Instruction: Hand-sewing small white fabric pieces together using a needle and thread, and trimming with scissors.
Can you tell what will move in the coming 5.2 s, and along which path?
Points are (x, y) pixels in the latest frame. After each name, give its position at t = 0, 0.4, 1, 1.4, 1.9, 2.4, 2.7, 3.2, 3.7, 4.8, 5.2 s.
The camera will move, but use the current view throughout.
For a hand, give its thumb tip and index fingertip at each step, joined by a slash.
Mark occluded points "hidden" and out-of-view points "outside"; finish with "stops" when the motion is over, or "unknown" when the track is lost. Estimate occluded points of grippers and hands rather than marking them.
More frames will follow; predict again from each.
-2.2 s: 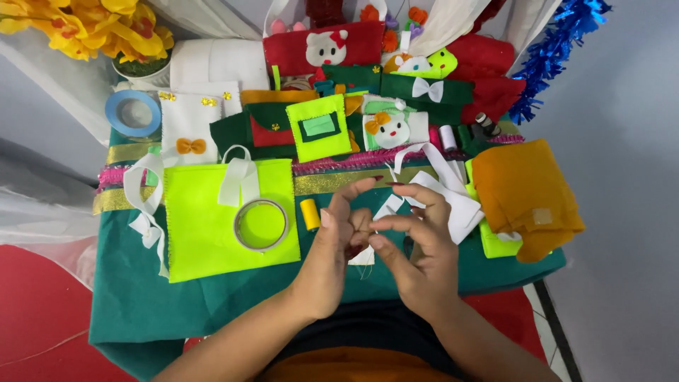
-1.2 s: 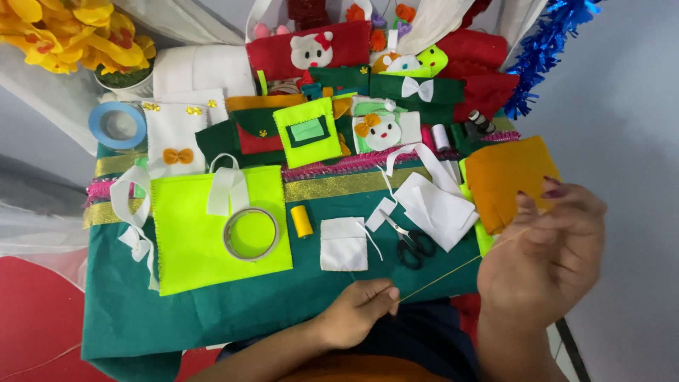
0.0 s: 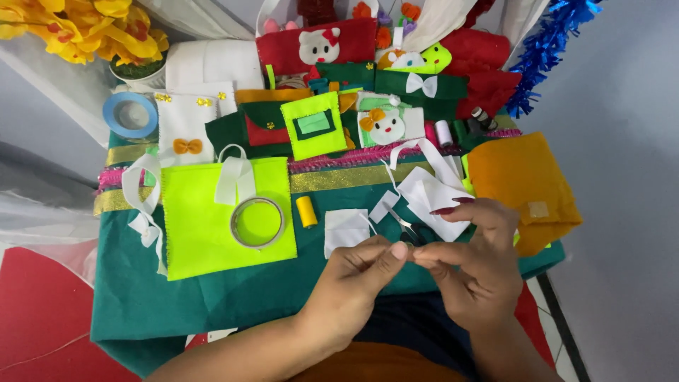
needle with yellow thread: (412, 250) (411, 262) (399, 278) (394, 280) (395, 274) (402, 276) (405, 268) (407, 266) (368, 261) (443, 248) (483, 214)
left hand: (402, 246)/(390, 284) (406, 262)/(410, 264) (396, 282)/(392, 288) (393, 283)/(389, 289) (393, 275)/(390, 283) (397, 276)/(394, 263) (395, 278)/(412, 266) (396, 268)/(407, 257) (358, 239)/(365, 242) (226, 164)/(229, 161) (297, 188)/(292, 181)
right hand: (424, 250)/(420, 248) (420, 262)/(418, 263) (411, 273)/(406, 278) (407, 276)/(403, 279) (407, 281)/(403, 272) (412, 268)/(399, 279) (410, 265)/(398, 271) (410, 263)/(388, 253) (377, 272)/(366, 285) (452, 254)/(449, 248) (502, 230)/(499, 202)

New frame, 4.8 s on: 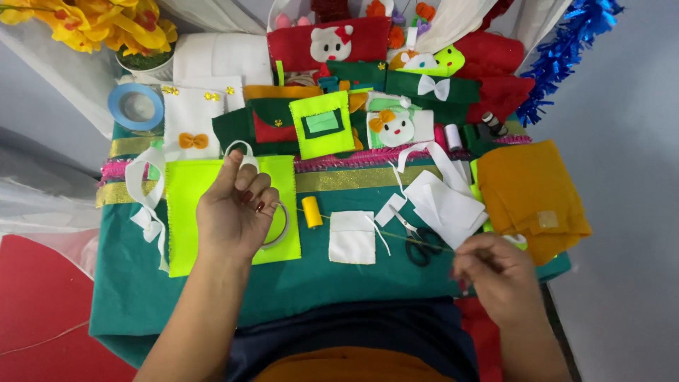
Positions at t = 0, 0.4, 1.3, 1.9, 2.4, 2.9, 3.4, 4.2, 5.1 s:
small white fabric pouch: (352, 238) (352, 238) (362, 243) (363, 240) (357, 227) (339, 227) (321, 222) (337, 225) (348, 256)
black-handled scissors: (417, 238) (417, 238) (417, 238) (417, 238) (416, 235) (415, 234) (408, 225) (415, 232) (475, 216)
needle with yellow thread: (453, 253) (493, 219) hidden hidden hidden (418, 234) stops
left hand: (235, 158)/(238, 156) (305, 185)/(301, 178) (349, 226)/(345, 223) (355, 213)/(349, 186) (342, 225)/(357, 203) (346, 219)/(341, 197) (319, 212)/(311, 196) (341, 231)/(337, 216) (351, 262)/(354, 241)
right hand: (460, 259)/(457, 252) (511, 236)/(510, 207) (390, 250)/(377, 255) (396, 256)/(379, 255) (398, 254)/(377, 251) (417, 245)/(434, 241) (429, 232)/(414, 258) (417, 243)/(429, 236) (454, 216)/(471, 211)

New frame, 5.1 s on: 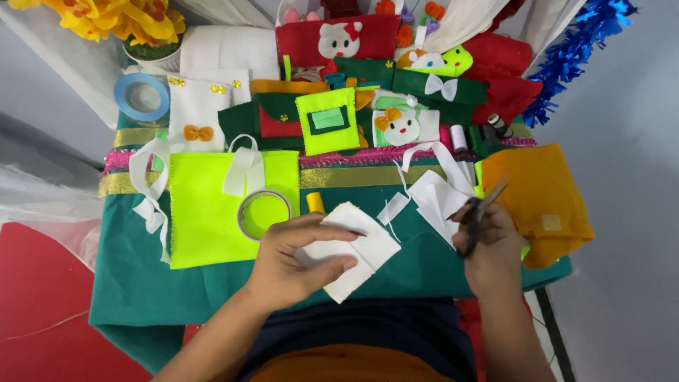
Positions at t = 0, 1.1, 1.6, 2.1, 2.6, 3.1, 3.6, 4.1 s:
small white fabric pouch: (352, 251) (357, 266) (358, 266) (357, 265) (358, 267) (360, 275) (362, 273) (365, 271)
black-handled scissors: (477, 215) (422, 291) stops
left hand: (353, 259)/(357, 237) (362, 277)/(368, 251) (362, 276)/(368, 250) (360, 276)/(366, 250) (361, 279)/(368, 252) (365, 287)/(373, 260) (365, 286)/(374, 259) (368, 283)/(378, 258)
right hand: (456, 215)/(474, 210) (415, 314)/(420, 309) (411, 313)/(422, 311) (410, 316)/(427, 310) (412, 317)/(423, 314) (410, 317)/(420, 313) (409, 313)/(427, 311) (411, 312)/(425, 310)

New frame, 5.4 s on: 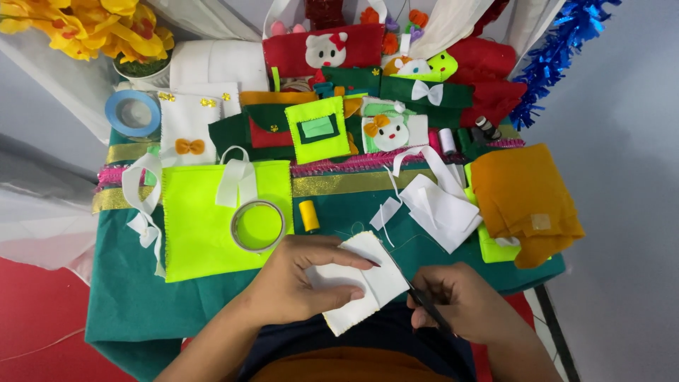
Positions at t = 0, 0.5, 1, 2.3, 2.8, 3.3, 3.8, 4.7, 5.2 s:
small white fabric pouch: (359, 282) (364, 291) (365, 300) (366, 301) (365, 299) (317, 239) (303, 226) (334, 233) (331, 254)
black-handled scissors: (416, 293) (414, 292) (412, 299) (413, 298) (411, 292) (443, 230) (400, 198) (405, 208) (405, 208)
needle with yellow thread: (413, 237) (413, 237) (413, 237) (413, 237) (413, 237) (413, 237) (413, 237) (393, 227) (457, 337)
left hand: (364, 293)/(373, 265) (364, 303)/(378, 259) (366, 313)/(382, 267) (367, 316)/(381, 264) (366, 316)/(381, 262) (305, 237)/(309, 231) (297, 226)/(296, 215) (339, 225)/(333, 211) (344, 248)/(338, 234)
right hand: (406, 317)/(425, 308) (410, 317)/(415, 313) (403, 321)/(405, 318) (416, 323)/(401, 315) (407, 314)/(397, 314) (442, 247)/(452, 218) (390, 226)/(394, 221) (405, 219)/(408, 200) (545, 219)/(523, 252)

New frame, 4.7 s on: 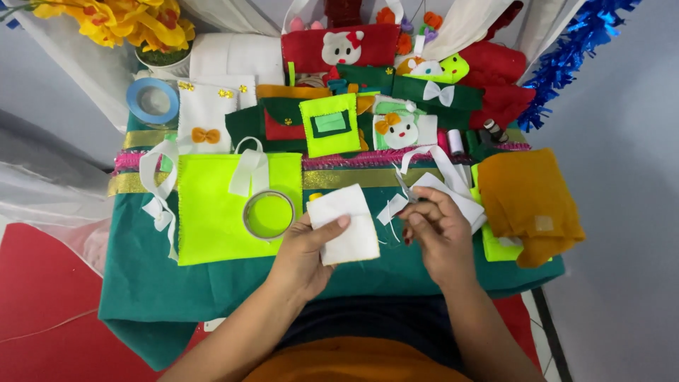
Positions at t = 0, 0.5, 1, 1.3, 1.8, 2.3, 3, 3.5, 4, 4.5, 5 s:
small white fabric pouch: (344, 225) (340, 245) (330, 251) (351, 264) (354, 264) (352, 268) (355, 260) (356, 250) (360, 252) (343, 248) (341, 248)
needle with yellow thread: (403, 220) (470, 306) (382, 312) (381, 274) (390, 273) (390, 275) (384, 265) (389, 228) (411, 241) (619, 199) (641, 213)
left hand: (349, 217)/(343, 204) (353, 239)/(347, 226) (342, 247)/(338, 236) (363, 276)/(362, 250) (379, 270)/(383, 249) (375, 268)/(382, 254) (372, 261)/(372, 238) (370, 253)/(369, 226) (380, 254)/(374, 217) (364, 248)/(352, 207) (363, 250)/(356, 213)
right hand: (413, 215)/(416, 197) (551, 216)/(528, 246) (390, 300)/(385, 303) (388, 275)/(378, 261) (395, 282)/(383, 264) (393, 284)/(382, 268) (391, 270)/(384, 265) (407, 238)/(394, 241) (434, 221)/(431, 227) (592, 205)/(609, 187) (639, 211)/(640, 215)

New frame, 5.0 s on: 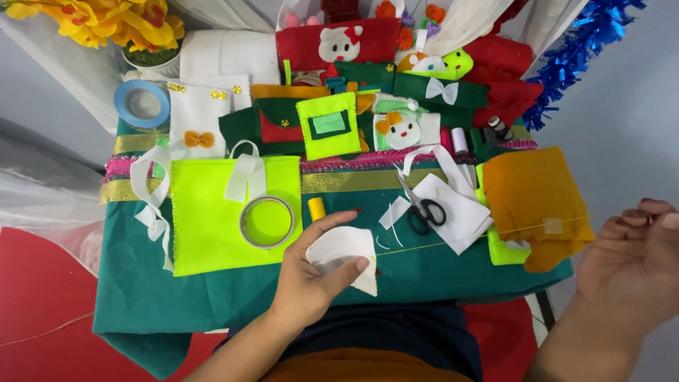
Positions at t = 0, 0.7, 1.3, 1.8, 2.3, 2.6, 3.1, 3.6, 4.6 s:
small white fabric pouch: (344, 256) (340, 256) (335, 251) (345, 263) (353, 268) (354, 267) (350, 260) (356, 261) (363, 254)
needle with yellow thread: (658, 216) (652, 202) (644, 201) (406, 251) (401, 254) stops
left hand: (366, 258)/(358, 219) (364, 260)/(359, 225) (359, 248)/(357, 232) (372, 259)/(368, 236) (380, 273)/(371, 236) (384, 272)/(371, 234) (380, 264)/(369, 242) (386, 268)/(375, 237) (392, 262)/(378, 227)
right hand: (655, 213)/(656, 217) (646, 200)/(656, 200) (640, 202)/(649, 200) (430, 263)/(416, 257) (424, 262)/(405, 255) (415, 266)/(400, 253) (423, 264)/(408, 252) (426, 263)/(408, 255) (419, 262)/(406, 250)

